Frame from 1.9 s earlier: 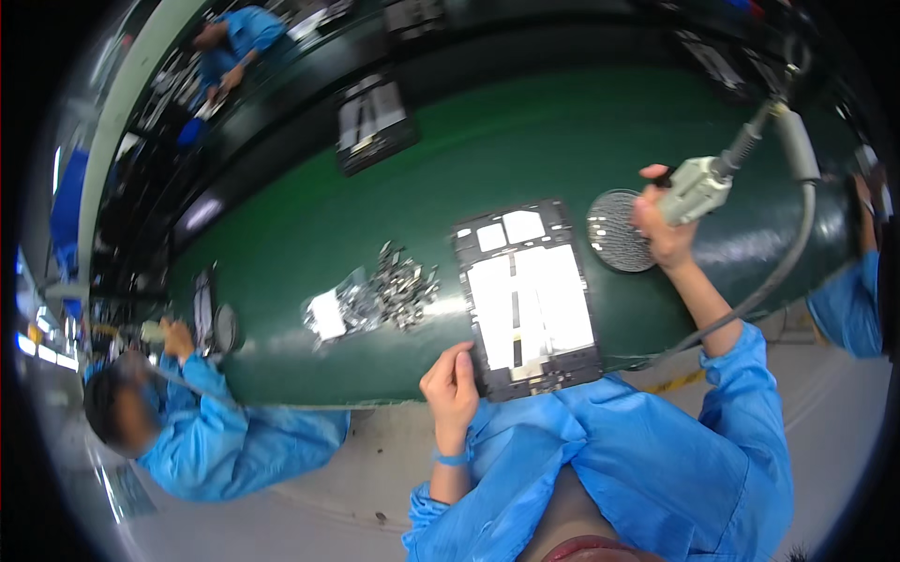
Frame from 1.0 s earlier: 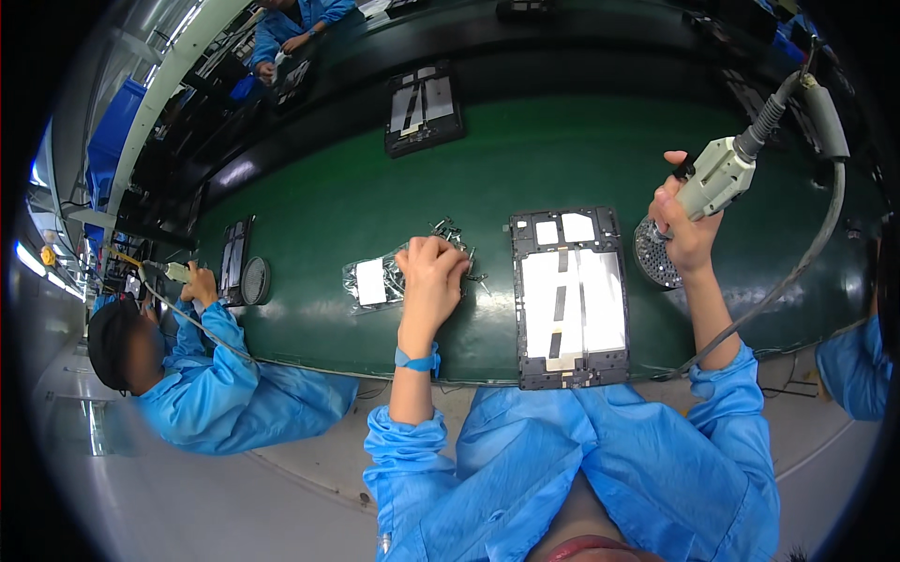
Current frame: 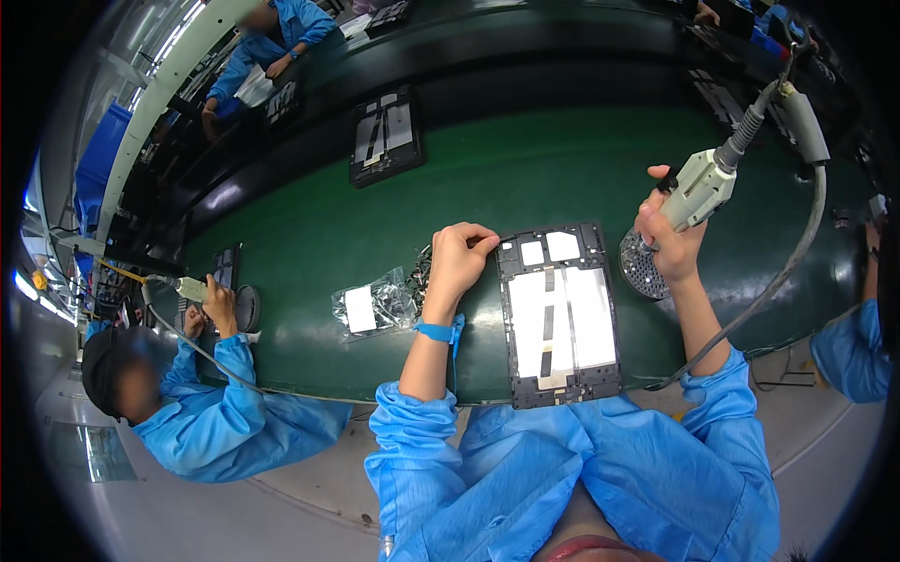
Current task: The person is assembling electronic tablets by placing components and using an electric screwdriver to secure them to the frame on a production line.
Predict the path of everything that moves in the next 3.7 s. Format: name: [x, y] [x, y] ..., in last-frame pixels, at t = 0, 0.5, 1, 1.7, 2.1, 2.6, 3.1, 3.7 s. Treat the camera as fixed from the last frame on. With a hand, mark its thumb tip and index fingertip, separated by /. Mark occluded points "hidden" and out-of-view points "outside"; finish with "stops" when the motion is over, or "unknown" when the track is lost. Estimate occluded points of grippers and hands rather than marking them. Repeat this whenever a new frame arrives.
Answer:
white electric screwdriver: [697, 191] [668, 179] [553, 187] [559, 198] [556, 208] [549, 212] [558, 144] [605, 101]
black open tablet frame: [560, 315] [560, 315] [560, 315] [560, 315] [560, 315] [560, 315] [560, 315] [548, 227]
small flex cable component: [502, 239] [503, 238] [512, 265] hidden hidden hidden hidden hidden
left hand: [494, 241]/[492, 237] [498, 239]/[497, 236] [508, 265]/[510, 262] [507, 264]/[509, 265] [505, 264]/[506, 267] [504, 263]/[504, 268] [505, 389]/[497, 371] [495, 280]/[468, 255]
right hand: [646, 206]/[651, 171] [605, 200]/[609, 168] [486, 225]/[488, 200] [488, 231]/[493, 208] [485, 240]/[490, 219] [483, 241]/[493, 224] [512, 185]/[515, 158] [598, 155]/[601, 125]

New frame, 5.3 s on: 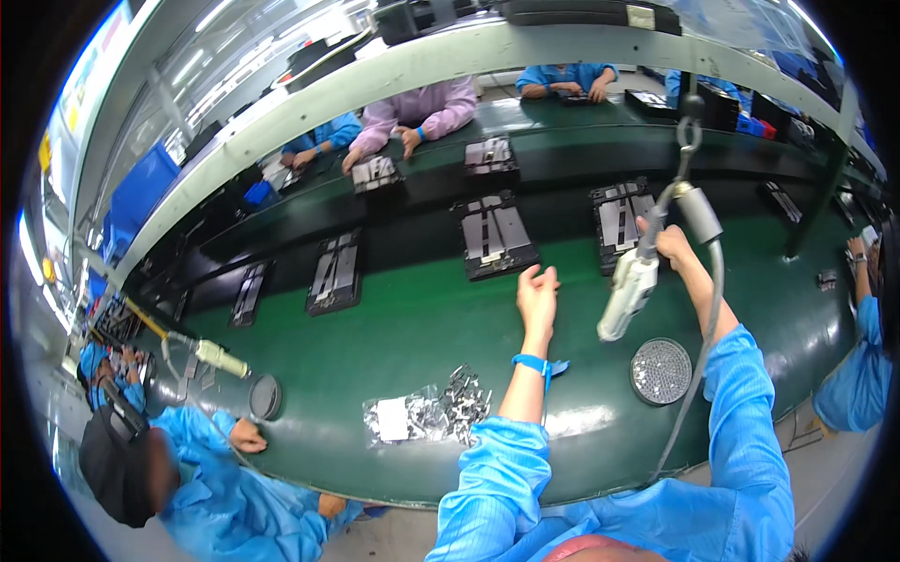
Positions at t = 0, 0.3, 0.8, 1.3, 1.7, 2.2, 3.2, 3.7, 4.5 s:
white electric screwdriver: [629, 292] [629, 292] [629, 292] [683, 288] [681, 321] [671, 338] [700, 337] [700, 310] [688, 302]
black open tablet frame: [624, 225] [595, 269] [561, 245] [587, 378] [605, 428] [602, 424] [593, 427] [591, 440] [591, 440]
left hand: [552, 270]/[539, 266] [579, 272]/[542, 256] [552, 255]/[512, 230] [540, 408]/[507, 354] [544, 455]/[519, 414] [536, 444]/[515, 414] [540, 447]/[530, 420] [490, 414]/[489, 407] [517, 358]/[517, 355]
right hand: [637, 230]/[647, 236] [629, 250]/[626, 270] [636, 369]/[622, 278] [672, 336]/[677, 320] [671, 349]/[676, 335] [662, 362]/[663, 348] [659, 373]/[662, 361] [675, 351]/[672, 317] [660, 347]/[656, 315]

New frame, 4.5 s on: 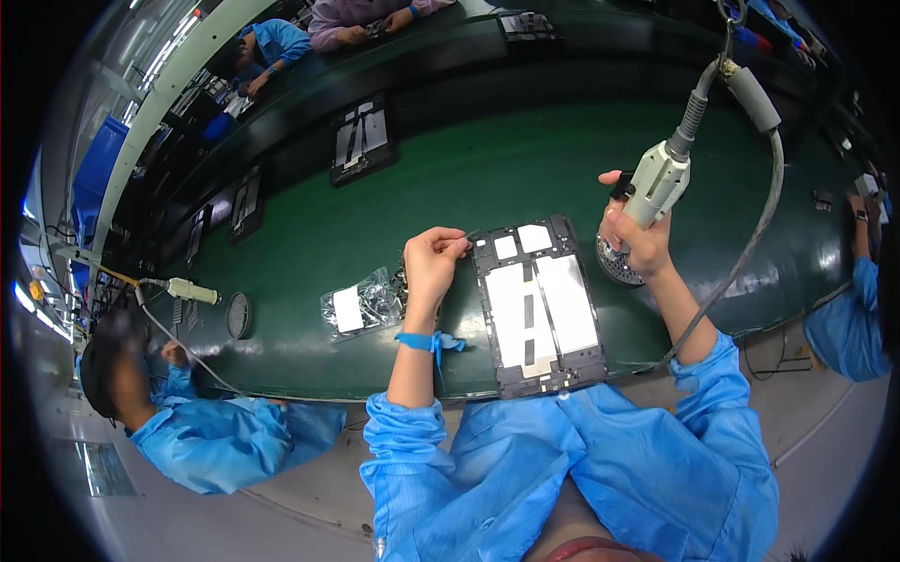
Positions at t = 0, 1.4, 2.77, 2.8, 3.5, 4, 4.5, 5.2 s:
white electric screwdriver: [655, 184] [518, 191] [503, 204] [504, 203] [633, 102] [636, 111] [634, 101] [654, 111]
black open tablet frame: [537, 306] [537, 306] [537, 306] [537, 306] [556, 313] [490, 120] [459, 112] [459, 112]
black open tablet frame: hidden hidden hidden hidden hidden outside outside [408, 25]
small flex cable component: [471, 236] [498, 264] hidden hidden hidden hidden hidden hidden
left hand: [462, 239]/[463, 235] [491, 263]/[494, 262] [483, 257]/[488, 262] [484, 258]/[489, 261] [532, 393]/[501, 357] [459, 147]/[450, 142] unknown
right hand: [609, 213]/[603, 179] [468, 224]/[469, 208] [459, 231]/[464, 218] [459, 231]/[464, 217] [601, 120]/[607, 102] [620, 147]/[628, 132] [620, 121]/[617, 90] [670, 108]/[625, 91]

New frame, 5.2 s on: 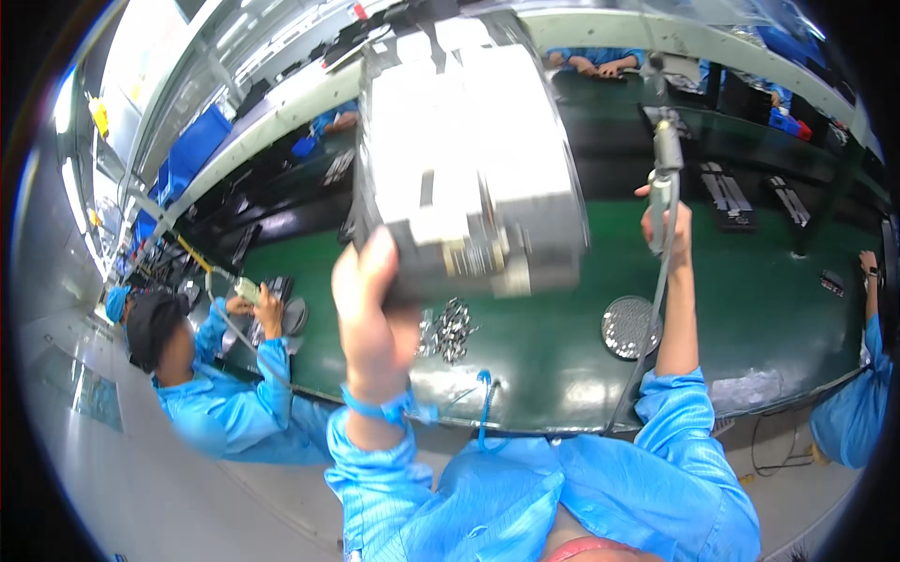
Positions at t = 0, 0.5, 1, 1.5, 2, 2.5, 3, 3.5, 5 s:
white electric screwdriver: [661, 211] [653, 205] [602, 227] stops
black open tablet frame: [467, 162] [580, 416] [576, 458] [546, 464] [536, 463] [532, 463] [529, 461] [535, 461] [536, 456]
left hand: [381, 243]/[393, 217] [475, 503]/[494, 470] [488, 512]/[499, 488] [487, 528]/[490, 502] [488, 526]/[486, 504] [491, 528]/[484, 505] [495, 523]/[483, 503] stops
right hand: [668, 210]/[640, 193] [648, 201]/[640, 191] [574, 363]/[581, 285] [530, 407]/[529, 369] [529, 396]/[521, 373] [530, 407]/[519, 380] [527, 407]/[520, 380] [532, 399]/[521, 378] [538, 399]/[527, 379]

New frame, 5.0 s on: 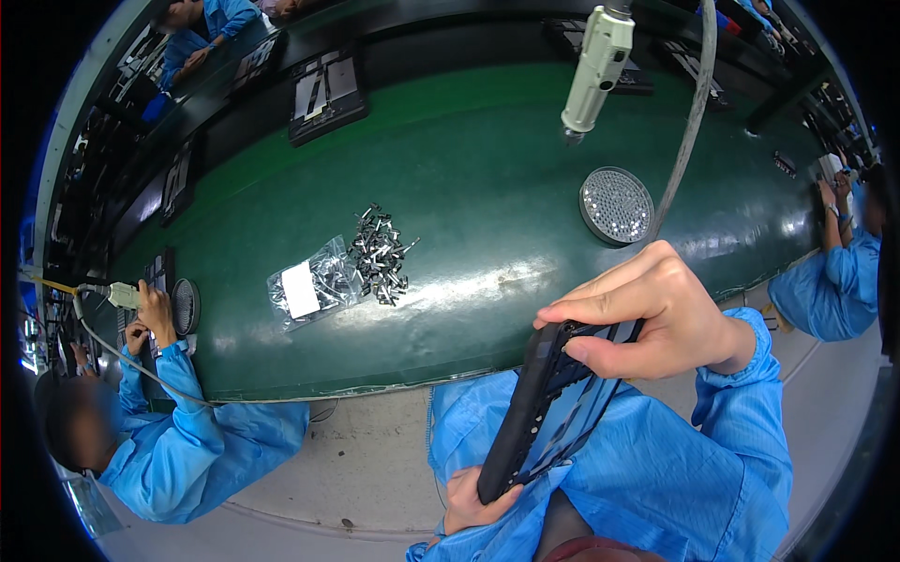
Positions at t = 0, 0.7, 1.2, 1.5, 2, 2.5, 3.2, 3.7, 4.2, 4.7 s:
black open tablet frame: [557, 403] [537, 404] [535, 404] [561, 406] [564, 416] [560, 415] [269, 185] outside outside outside
black open tablet frame: [598, 56] [598, 56] [598, 56] [598, 56] [598, 56] [598, 56] [598, 56] [598, 56] [598, 56] [494, 16]
left hand: [525, 485]/[499, 472] [520, 482]/[495, 473] [518, 483]/[494, 475] [519, 495]/[496, 472] [507, 508]/[498, 471] [501, 506]/[496, 470] [206, 443]/[203, 372] unknown
right hand: [581, 344]/[556, 315] [581, 342]/[542, 322] [575, 349]/[540, 327] [560, 337]/[535, 313] [544, 340]/[535, 321] [542, 337]/[517, 305] [700, 140]/[683, 134] [660, 182]/[650, 182] [599, 112]/[602, 103] [510, 71]/[510, 83]

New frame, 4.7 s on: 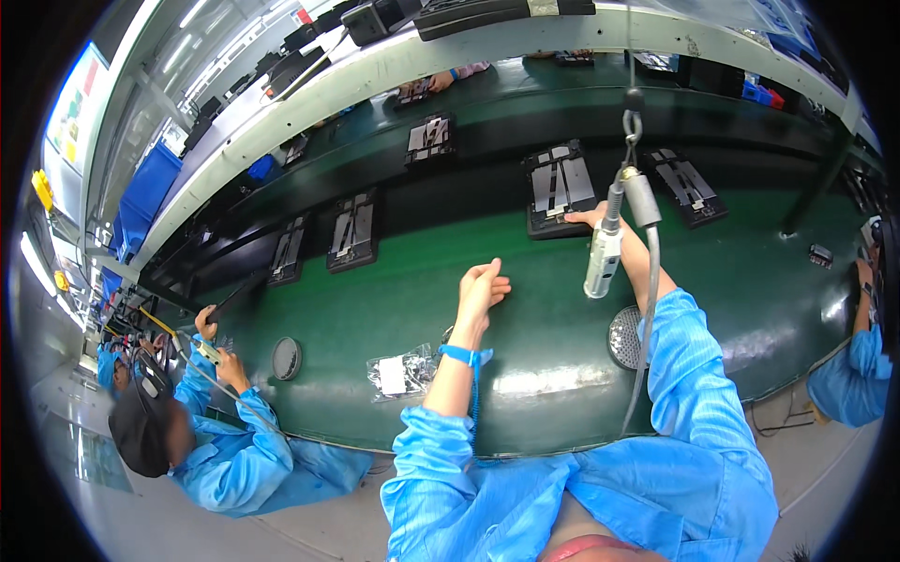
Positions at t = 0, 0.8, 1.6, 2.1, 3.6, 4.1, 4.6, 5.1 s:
white electric screwdriver: [603, 259] [656, 266] [700, 298] [716, 295] [711, 297] [695, 288] [695, 291] [687, 296]
black open tablet frame: [560, 190] [526, 313] [561, 373] stops
left hand: [495, 259]/[497, 268] [499, 361]/[476, 333] [602, 384]/[607, 388] [604, 401]/[606, 401] [555, 370]/[552, 375] [534, 360]/[515, 330] [539, 359]/[516, 325] [531, 348]/[520, 315]
right hand: [578, 211]/[580, 218] [609, 288]/[613, 263] [657, 325]/[652, 299] [677, 318]/[671, 291] [732, 323]/[665, 282] [724, 288]/[653, 272] [708, 319]/[647, 269] [641, 301]/[647, 278]

